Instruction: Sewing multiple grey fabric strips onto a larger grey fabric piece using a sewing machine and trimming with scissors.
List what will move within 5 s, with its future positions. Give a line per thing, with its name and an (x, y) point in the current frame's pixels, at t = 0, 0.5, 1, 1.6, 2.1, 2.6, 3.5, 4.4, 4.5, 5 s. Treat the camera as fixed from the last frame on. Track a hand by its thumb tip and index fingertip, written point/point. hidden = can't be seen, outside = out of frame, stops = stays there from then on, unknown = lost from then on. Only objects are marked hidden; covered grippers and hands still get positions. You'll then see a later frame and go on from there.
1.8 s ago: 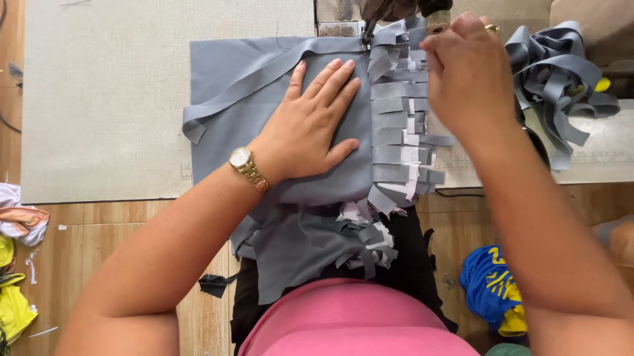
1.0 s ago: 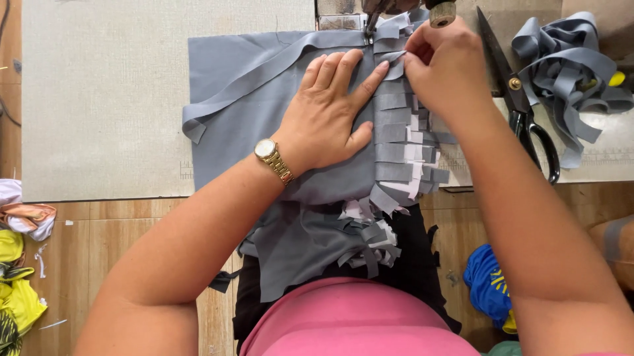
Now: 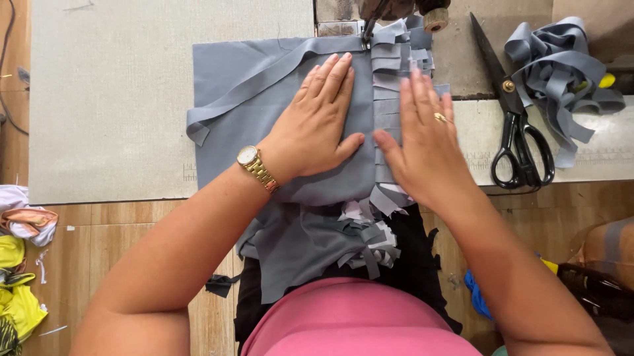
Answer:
black tailor's scissors: (512, 103) (512, 103) (488, 142) (370, 123) (366, 124) (366, 114) (513, 102) stops
long grey fabric strip: (262, 79) (262, 79) (242, 87) (246, 77) (248, 77) (243, 80) (224, 104) (229, 120) stops
left hand: (365, 137)/(353, 69) (430, 130)/(398, 64) (302, 60)/(316, 39) (287, 39)/(299, 41) (296, 41)/(303, 46) (292, 43)/(301, 50) (266, 107)/(278, 95) (247, 139)/(260, 125) (247, 138)/(260, 125) (251, 135)/(262, 125)
right hand: (374, 129)/(403, 79) (510, 175)/(533, 141) (523, 221)/(500, 194) (403, 148)/(387, 175) (379, 152)/(387, 175) (381, 139)/(384, 160) (504, 170)/(527, 146) (414, 227)/(418, 227) (379, 250)/(385, 246) (419, 195)/(413, 189)

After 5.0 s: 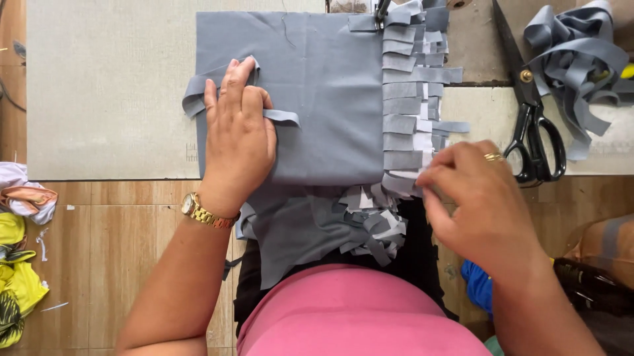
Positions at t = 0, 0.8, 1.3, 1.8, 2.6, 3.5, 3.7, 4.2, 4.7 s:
long grey fabric strip: (233, 99) (239, 88) (275, 119) (328, 62) (300, 39) (296, 39) (297, 42) (296, 41) (297, 37)
left hand: (255, 119)/(267, 109) (271, 115)/(279, 108) (323, 107)/(333, 100) (341, 52)/(346, 52) (370, 43)/(375, 34) (364, 45)/(376, 27) (361, 53)/(378, 29) (362, 58)/(378, 32) (357, 57)/(378, 31)
right hand: (427, 188)/(421, 181) (378, 121)/(416, 55) (354, 137)/(350, 96) (397, 52)/(398, 41) (414, 22)/(415, 13) (399, 64)/(390, 39) (404, 68)/(406, 31) (402, 67)/(396, 31) (398, 67)/(392, 39)

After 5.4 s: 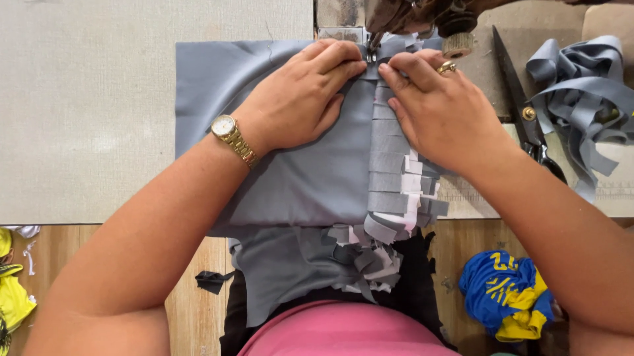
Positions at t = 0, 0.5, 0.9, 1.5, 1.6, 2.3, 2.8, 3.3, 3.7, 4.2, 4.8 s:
black tailor's scissors: (531, 127) (531, 127) (531, 127) (531, 127) (531, 127) (509, 152) (386, 162) (364, 156) (360, 141) (379, 150) (534, 132)
long grey fabric strip: (282, 75) (283, 68) (286, 61) (276, 64) (276, 64) (282, 58) (280, 54) (278, 50) (282, 65) stops
left hand: (344, 97)/(366, 65) (342, 88)/(367, 57) (341, 79)/(369, 47) (358, 132)/(356, 65) (357, 135)/(357, 69) (300, 77)/(318, 45) (274, 53)/(289, 47) (277, 44)/(286, 42) (272, 55)/(281, 61) (264, 54)/(274, 59) (278, 71)/(306, 70)
right hand: (392, 102)/(384, 67) (395, 91)/(386, 58) (396, 83)/(389, 50) (399, 207)/(405, 188) (420, 218)/(426, 193) (529, 213)/(512, 194) (451, 194)/(404, 205) (403, 192)/(382, 212) (389, 173)/(377, 194) (400, 197)/(403, 207) (504, 181)/(533, 182)

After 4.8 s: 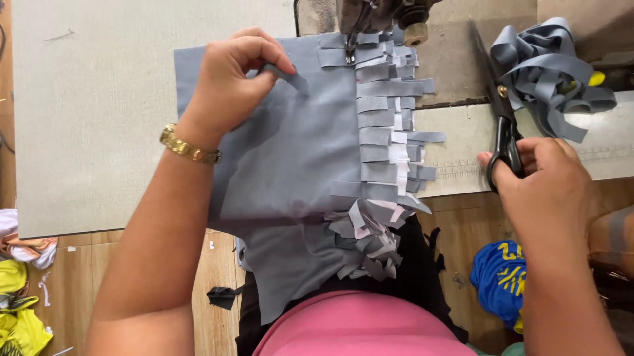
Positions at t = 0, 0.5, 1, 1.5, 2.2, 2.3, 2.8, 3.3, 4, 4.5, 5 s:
black tailor's scissors: (504, 109) (498, 100) (498, 100) (498, 100) (498, 100) (498, 100) (498, 100) (498, 100) (498, 100) (498, 100) (494, 117)
long grey fabric strip: (272, 71) (341, 147) (323, 73) (317, 74) (318, 74) (318, 74) (316, 68) (315, 62) (315, 53) (315, 53) (303, 55)
left hand: (267, 76)/(291, 72) (344, 147)/(365, 153) (308, 73)/(327, 73) (299, 79)/(318, 70) (339, 118)/(350, 77) (339, 118)/(350, 78) (337, 113)/(348, 75) (333, 108)/(347, 72) (326, 107)/(336, 64) (327, 109)/(331, 65) (302, 63)/(287, 52)
right hand: (484, 157)/(511, 155) (391, 172)/(404, 109) (381, 64)/(378, 71) (403, 47)/(406, 42) (364, 118)/(362, 83) (364, 119)/(362, 83) (364, 112)/(369, 84) (366, 106)/(369, 82) (342, 180)/(338, 156) (407, 199)/(413, 184) (501, 176)/(501, 154)

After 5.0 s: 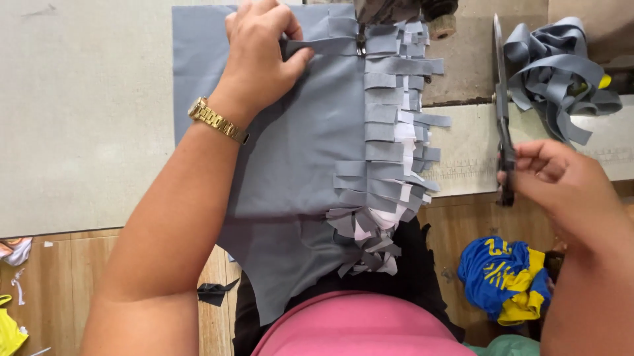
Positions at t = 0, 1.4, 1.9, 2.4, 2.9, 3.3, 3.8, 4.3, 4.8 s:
black tailor's scissors: (503, 117) (416, 141) (511, 109) (511, 98) stops
long grey fabric strip: (312, 45) (274, 31) (342, 70) (379, 121) (365, 63) (372, 53) (364, 58) (368, 60) (375, 59)
left hand: (308, 54)/(294, 42) (268, 13)/(256, 41) (342, 64)/(325, 81) (372, 111)/(382, 122) (361, 53)/(356, 63) (352, 46)/(350, 52) (338, 56)/(336, 34) (353, 74)/(356, 68) (344, 93)/(348, 38)
right hand: (507, 177)/(506, 154) (440, 196)/(437, 193) (496, 160)/(520, 149) (393, 138)/(389, 121) (388, 73)/(386, 68) (394, 54)/(402, 48) (380, 57)/(397, 45) (385, 95)/(373, 58) (385, 93)/(407, 29)

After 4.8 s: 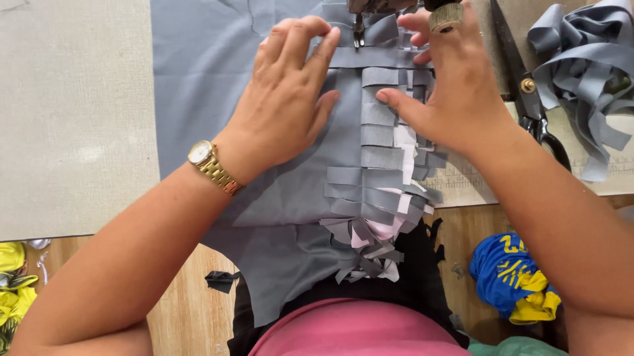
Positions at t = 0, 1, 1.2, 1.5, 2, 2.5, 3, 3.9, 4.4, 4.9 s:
large grey fringed fabric piece: (287, 156) (287, 158) (288, 157) (286, 153) (286, 149) (284, 139) (291, 137) (282, 141) (284, 141) (287, 170)
long grey fabric strip: (369, 57) (363, 58) (364, 57) (364, 54) (364, 46) (366, 32) (365, 32) (358, 39) hidden hidden
left hand: (334, 97)/(336, 35) (346, 113)/(351, 64) (345, 113)/(352, 64) (345, 106)/(354, 58) (342, 100)/(352, 53) (340, 89)/(352, 40) (346, 41)/outside (238, 171)/(213, 122) (220, 247)/(223, 231) (211, 259)/(200, 257)
right hand: (382, 95)/(404, 23) (373, 98)/(375, 81) (373, 98)/(373, 82) (376, 91)/(376, 75) (376, 84)/(373, 71) (382, 80)/(379, 59) (388, 76)/(408, 26) (444, 252)/(433, 222) (378, 272)/(374, 253) (373, 286)/(368, 272)

